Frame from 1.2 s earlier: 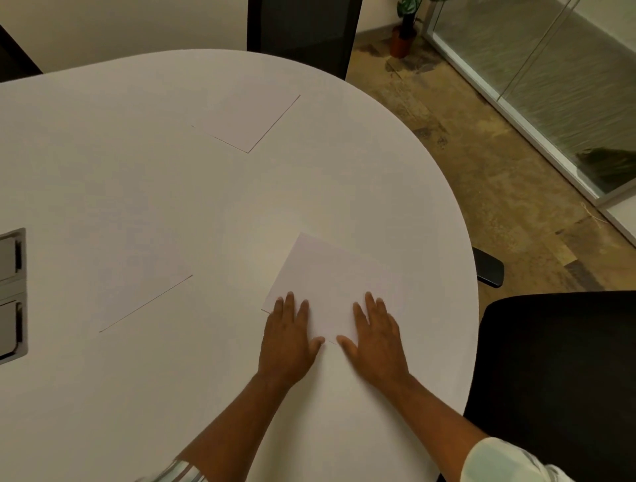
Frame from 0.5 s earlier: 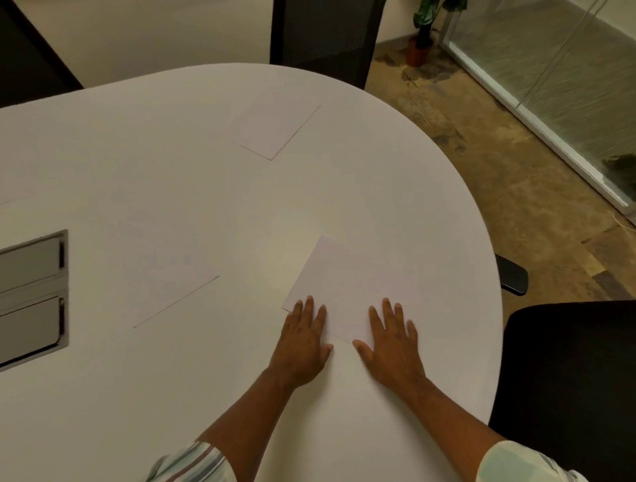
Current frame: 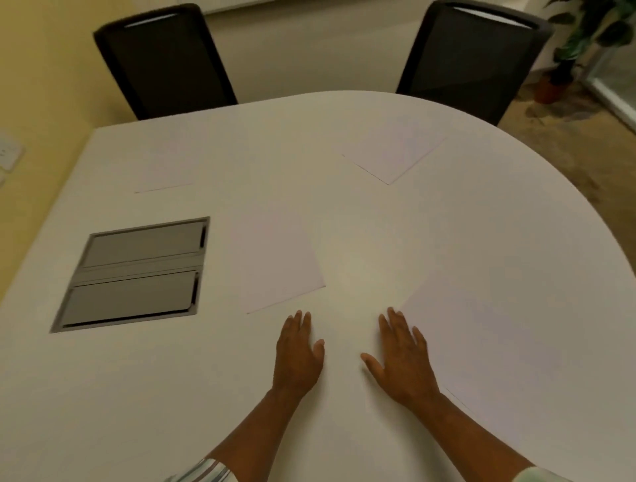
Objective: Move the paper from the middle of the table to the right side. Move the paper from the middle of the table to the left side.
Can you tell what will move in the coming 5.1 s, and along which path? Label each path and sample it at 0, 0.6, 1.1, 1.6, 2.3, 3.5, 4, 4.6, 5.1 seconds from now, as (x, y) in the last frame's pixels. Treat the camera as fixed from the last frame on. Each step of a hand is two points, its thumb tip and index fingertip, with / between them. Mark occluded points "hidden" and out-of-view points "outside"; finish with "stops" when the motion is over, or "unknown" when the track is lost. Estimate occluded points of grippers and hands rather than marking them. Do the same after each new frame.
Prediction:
white sheet of paper: (275, 255) (275, 255) (273, 286) (268, 313) (157, 420) outside outside outside outside
left hand: (315, 336)/(298, 310) (245, 305)/(238, 304) (235, 298)/(240, 294) (219, 325)/(224, 316) (91, 435)/(87, 433) outside outside outside outside
right hand: (360, 352)/(379, 316) (291, 319)/(308, 285) (296, 344)/(309, 316) (307, 315)/(315, 304) (190, 423)/(190, 422) outside/(125, 481) outside outside/(117, 479) outside/(119, 472)

